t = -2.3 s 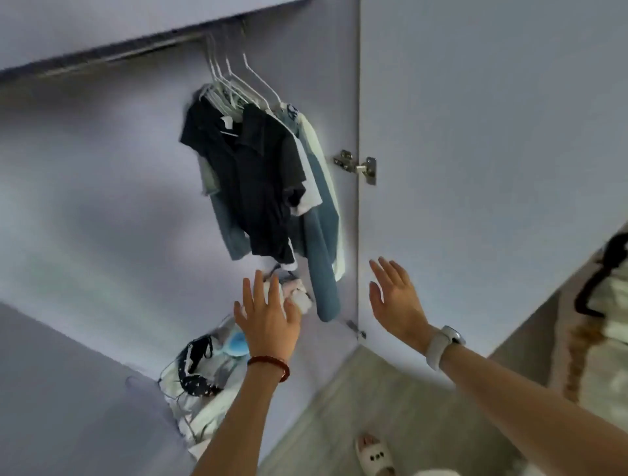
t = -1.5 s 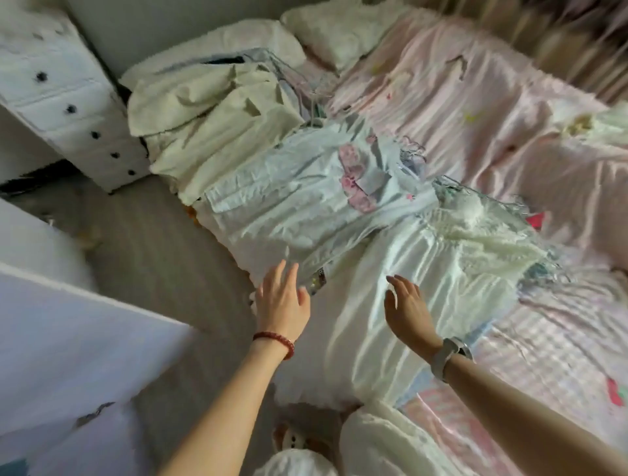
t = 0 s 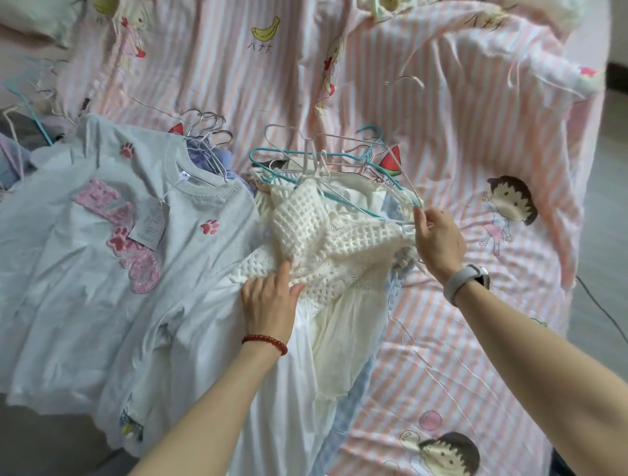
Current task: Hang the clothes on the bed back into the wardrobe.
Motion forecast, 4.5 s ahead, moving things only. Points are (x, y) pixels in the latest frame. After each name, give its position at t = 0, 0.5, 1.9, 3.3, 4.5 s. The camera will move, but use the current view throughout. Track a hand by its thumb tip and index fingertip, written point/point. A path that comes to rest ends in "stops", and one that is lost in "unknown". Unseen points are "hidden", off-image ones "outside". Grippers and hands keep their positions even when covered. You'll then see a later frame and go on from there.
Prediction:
white crochet dress on white hanger: (289, 299) (260, 343) hidden hidden hidden
left hand: (301, 295)/(285, 271) (228, 321)/(225, 304) unknown
right hand: (418, 206)/(419, 228) (390, 248)/(390, 256) unknown

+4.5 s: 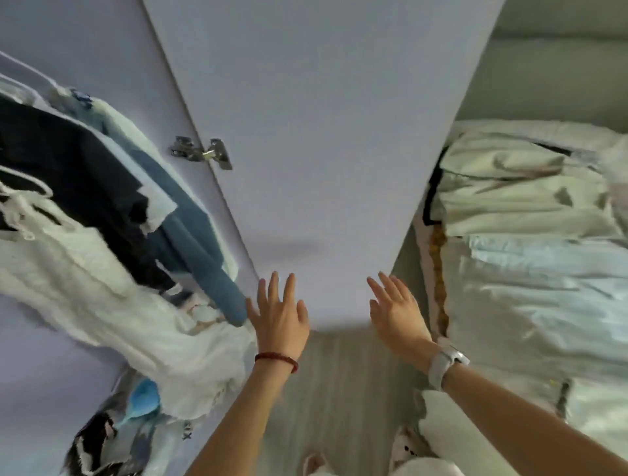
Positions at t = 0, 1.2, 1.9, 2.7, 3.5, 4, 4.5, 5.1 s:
left hand: (299, 303)/(291, 276) outside outside outside outside outside outside outside
right hand: (373, 295)/(370, 272) outside outside outside outside outside outside outside

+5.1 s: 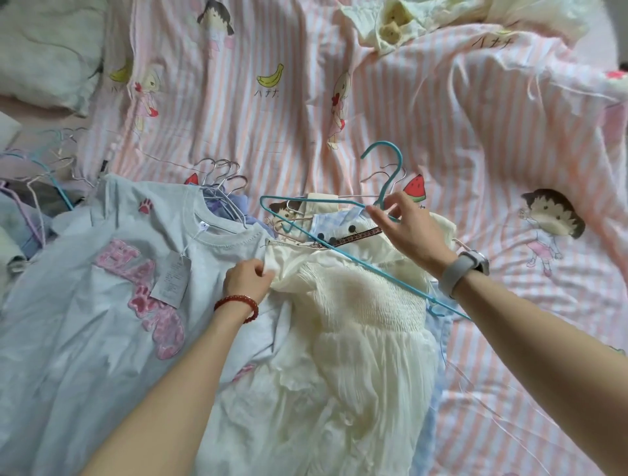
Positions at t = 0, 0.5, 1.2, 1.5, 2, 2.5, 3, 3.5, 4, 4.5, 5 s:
cream smocked dress: (353, 353) (352, 356) (354, 357) (353, 358) (345, 362) (278, 402) outside hidden hidden hidden hidden
teal wire hanger: (368, 233) (383, 229) (406, 238) (378, 232) (331, 192) outside (244, 113) hidden hidden hidden hidden
left hand: (267, 273)/(262, 283) (245, 265)/(236, 259) (247, 250)/(240, 254) (216, 225)/(211, 231) (199, 226)/(179, 227) (232, 297)/(236, 291) outside unknown
right hand: (369, 206)/(380, 209) (408, 189)/(402, 205) (411, 186)/(418, 192) (430, 183)/(423, 203) (397, 141)/(385, 169) outside outside/(344, 14) unknown

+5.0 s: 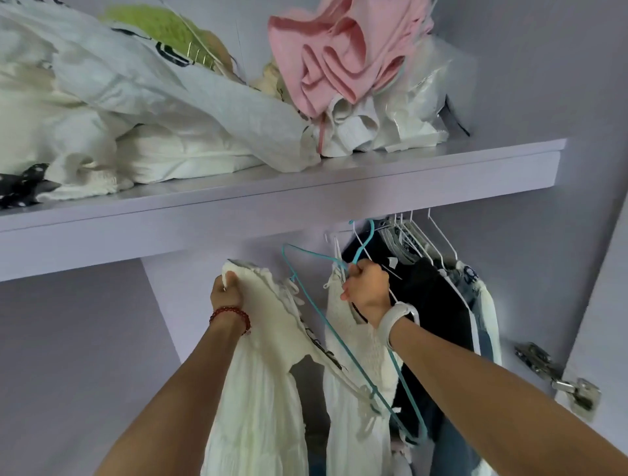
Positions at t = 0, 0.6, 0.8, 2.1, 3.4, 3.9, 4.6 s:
cream smocked dress: (260, 378) (299, 360) (296, 362) (327, 413) stops
teal wire hanger: (353, 314) (344, 279) (342, 275) (364, 278) stops
left hand: (230, 273)/(240, 277) (281, 269)/(282, 274) (278, 266)/(281, 272) (441, 458)/(436, 422) unknown
right hand: (351, 274)/(347, 280) (342, 229)/(343, 235) (343, 225)/(343, 229) outside unknown

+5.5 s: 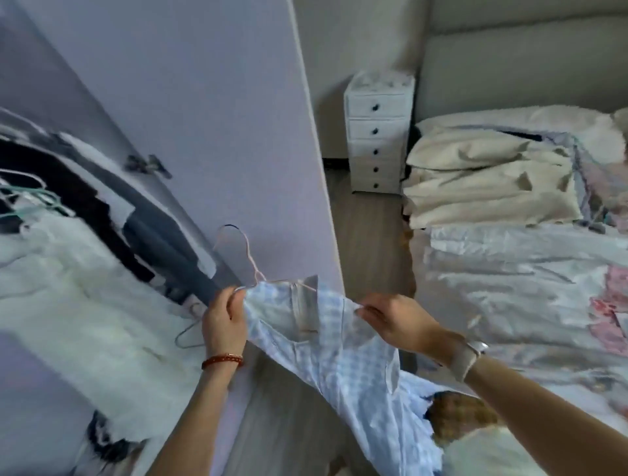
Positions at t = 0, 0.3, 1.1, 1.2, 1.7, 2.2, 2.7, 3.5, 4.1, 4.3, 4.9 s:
blue gingham dress on hanger: (353, 368) (214, 372) outside outside outside stops
left hand: (236, 293)/(242, 291) (50, 368)/(59, 364) outside outside outside (185, 304)/(174, 280) (493, 347)/(499, 320) outside outside outside outside
right hand: (357, 300)/(357, 301) (179, 322)/(188, 319) outside outside outside (240, 277)/(241, 259) (588, 428)/(595, 412) outside outside outside unknown

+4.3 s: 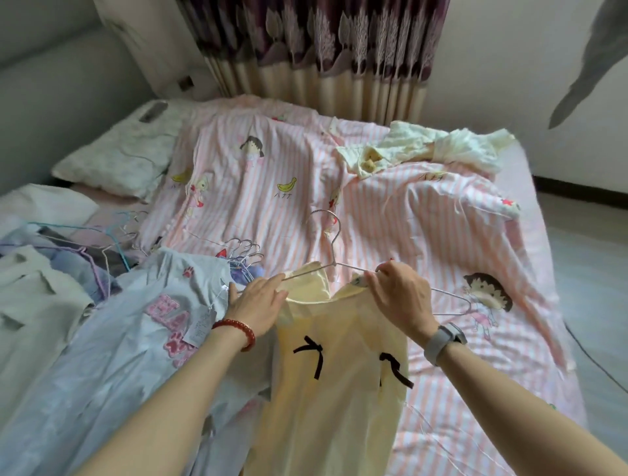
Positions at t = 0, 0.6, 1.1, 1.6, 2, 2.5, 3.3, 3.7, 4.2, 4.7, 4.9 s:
cream top with black bows on hanger: (334, 383) outside hidden hidden hidden hidden hidden hidden hidden hidden hidden
left hand: (282, 284)/(284, 271) outside/(26, 367) unknown
right hand: (369, 267)/(379, 277) (201, 233)/(236, 233) unknown

